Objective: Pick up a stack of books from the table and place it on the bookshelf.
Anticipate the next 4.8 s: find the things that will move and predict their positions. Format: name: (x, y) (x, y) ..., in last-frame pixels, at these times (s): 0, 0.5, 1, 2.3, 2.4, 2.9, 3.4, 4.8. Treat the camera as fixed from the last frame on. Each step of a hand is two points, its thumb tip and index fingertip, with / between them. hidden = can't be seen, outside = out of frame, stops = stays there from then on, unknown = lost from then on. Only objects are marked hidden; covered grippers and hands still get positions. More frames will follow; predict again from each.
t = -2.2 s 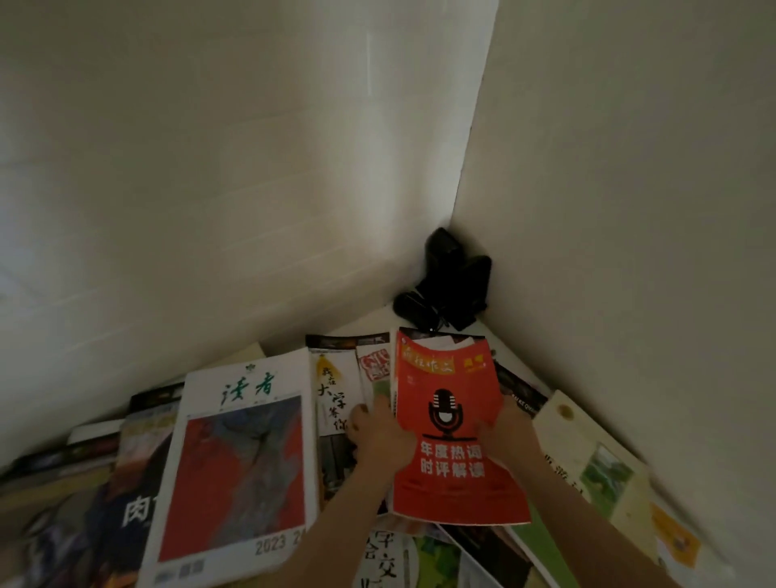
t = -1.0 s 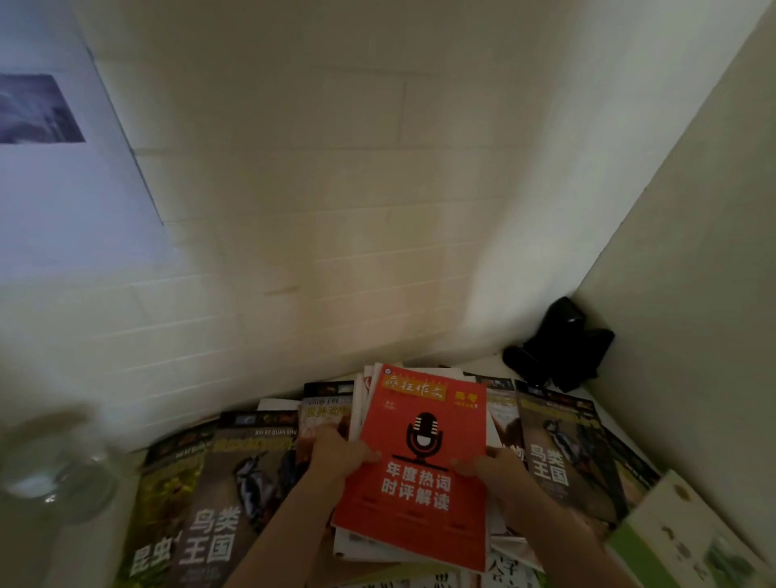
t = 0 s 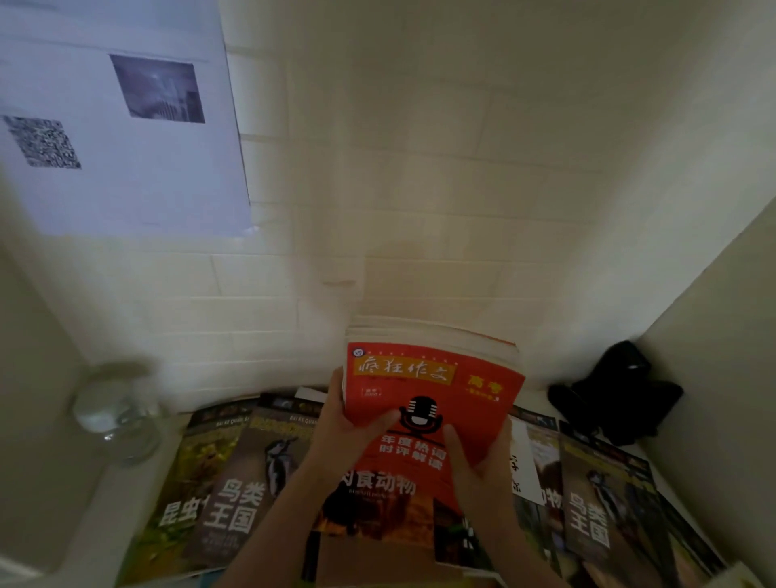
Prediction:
book stack with red microphone cover: (424, 412) (406, 410) (145, 362) hidden hidden hidden hidden hidden
left hand: (399, 414)/(371, 367) (373, 434)/(353, 385) (17, 433)/outside unknown
right hand: (443, 428)/(474, 398) (429, 444)/(456, 401) (219, 421)/(260, 327) unknown

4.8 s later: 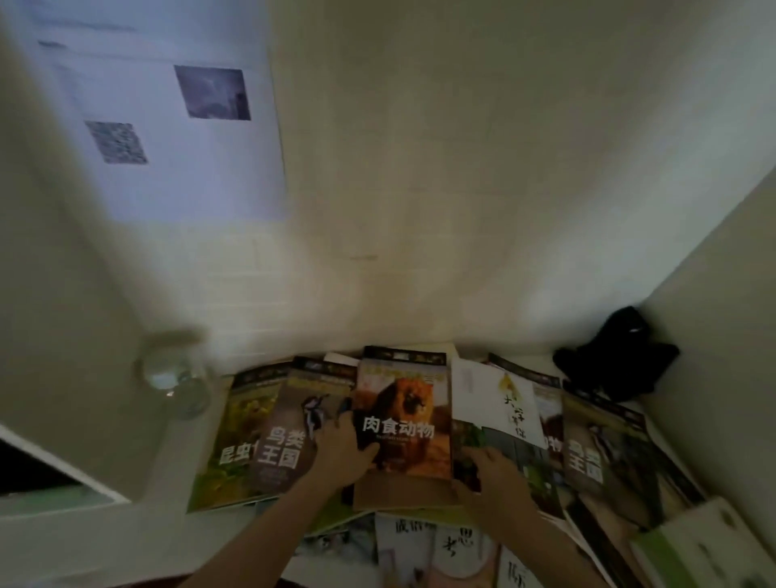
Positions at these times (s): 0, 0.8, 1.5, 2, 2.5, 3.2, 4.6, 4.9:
book stack with white cover and yellow lamp picture: (500, 436) (527, 423) (563, 408) (657, 435) (569, 402) (523, 367) (307, 406) (347, 374)
left hand: (379, 438)/(351, 411) (403, 399)/(391, 370) (496, 417)/(486, 408) (589, 456)/(576, 433) (521, 427)/(501, 401) (477, 402)/(456, 351) (299, 421)/(286, 390) (343, 396)/(324, 356)
right hand: (445, 473)/(456, 444) (540, 471)/(558, 464) (569, 462)/(578, 441) (633, 500)/(656, 487) (555, 449)/(581, 443) (524, 425)/(532, 408) (344, 436)/(362, 423) (383, 405)/(408, 394)

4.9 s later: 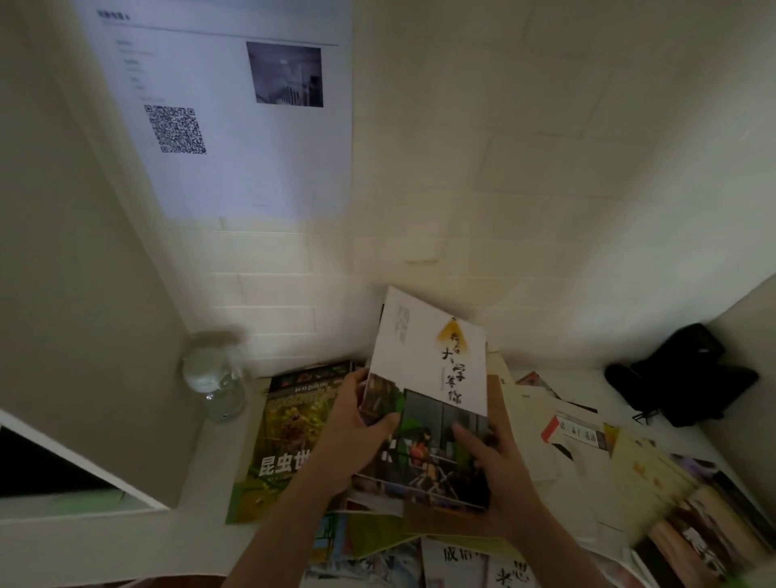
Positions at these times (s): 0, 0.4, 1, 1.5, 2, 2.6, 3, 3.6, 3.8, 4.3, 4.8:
book stack with white cover and yellow lamp picture: (427, 400) (476, 440) (496, 428) (512, 383) (503, 360) hidden hidden hidden hidden hidden hidden
left hand: (399, 414)/(378, 369) (450, 450)/(431, 424) (443, 448)/(439, 396) (474, 408)/(451, 364) (455, 382)/(436, 346) unknown
right hand: (444, 427)/(463, 412) (496, 467)/(519, 441) (525, 440)/(535, 415) (535, 406)/(562, 375) (532, 395)/(550, 369) outside unknown

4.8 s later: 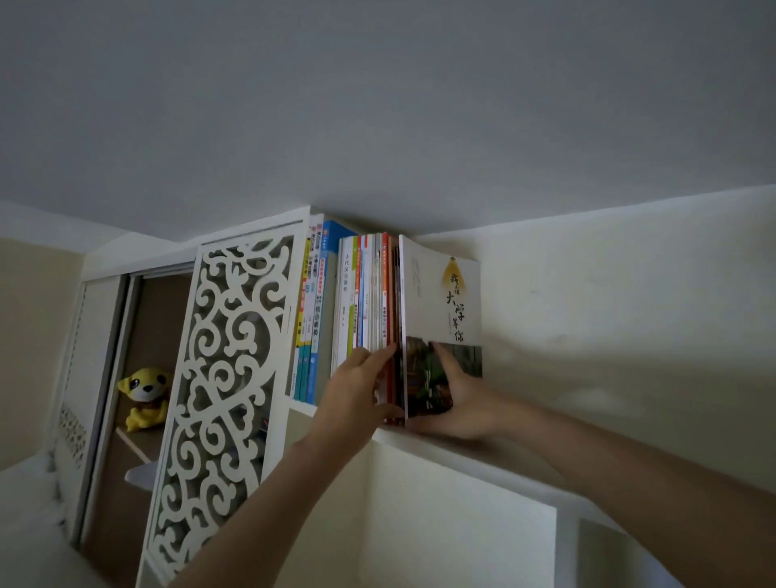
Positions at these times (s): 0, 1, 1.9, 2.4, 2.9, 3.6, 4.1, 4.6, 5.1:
left hand: (399, 404)/(395, 344) outside unknown
right hand: (394, 426)/(417, 344) outside unknown

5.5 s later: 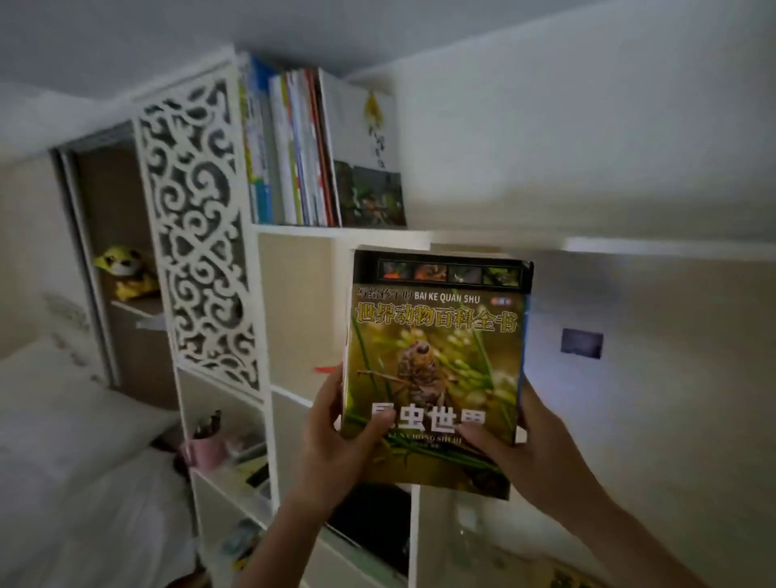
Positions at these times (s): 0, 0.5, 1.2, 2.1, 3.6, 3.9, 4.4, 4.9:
book stack with green insect cover: (434, 370) (426, 91) (410, 164) (380, 159) hidden hidden hidden hidden
book stack with pink salad cover: (570, 577) hidden hidden hidden outside outside outside outside
left hand: (394, 410)/(364, 365) (388, 159)/(367, 130) (377, 200)/(364, 144) (357, 213)/(346, 174) outside outside/(617, 579) outside outside
right hand: (465, 427)/(477, 371) (457, 144)/(478, 73) (434, 191)/(435, 165) (347, 226)/(378, 160) outside outside outside outside

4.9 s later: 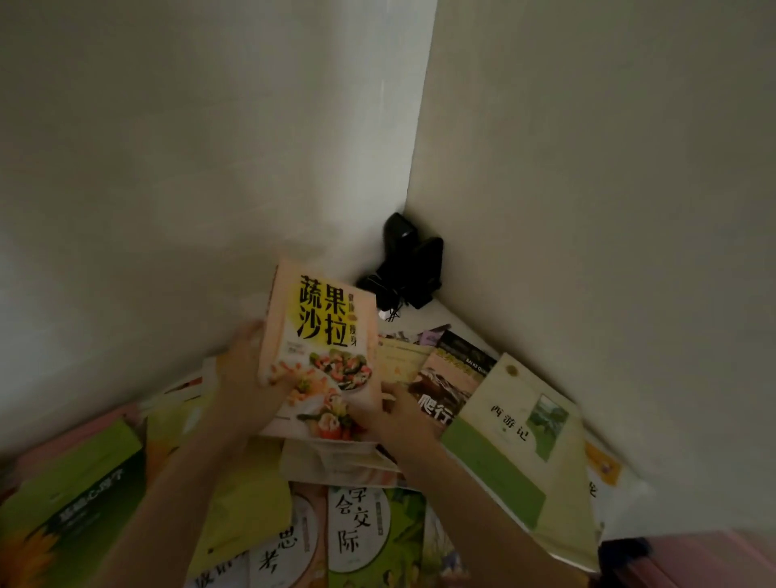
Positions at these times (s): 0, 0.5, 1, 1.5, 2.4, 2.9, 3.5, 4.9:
book stack with pink salad cover: (321, 354) (484, 407) (522, 437) (461, 421) (390, 354) (394, 371) (253, 334) hidden
left hand: (302, 366)/(268, 321) (460, 415)/(447, 384) (489, 440)/(479, 403) (447, 412)/(410, 388) (356, 389)/(312, 314) (358, 402)/(336, 345) (197, 351)/(158, 291) unknown
right hand: (348, 403)/(368, 386) (505, 458)/(527, 434) (532, 450)/(539, 464) (475, 438)/(485, 441) (417, 394)/(436, 360) (402, 407)/(410, 385) (278, 367)/(293, 337) unknown

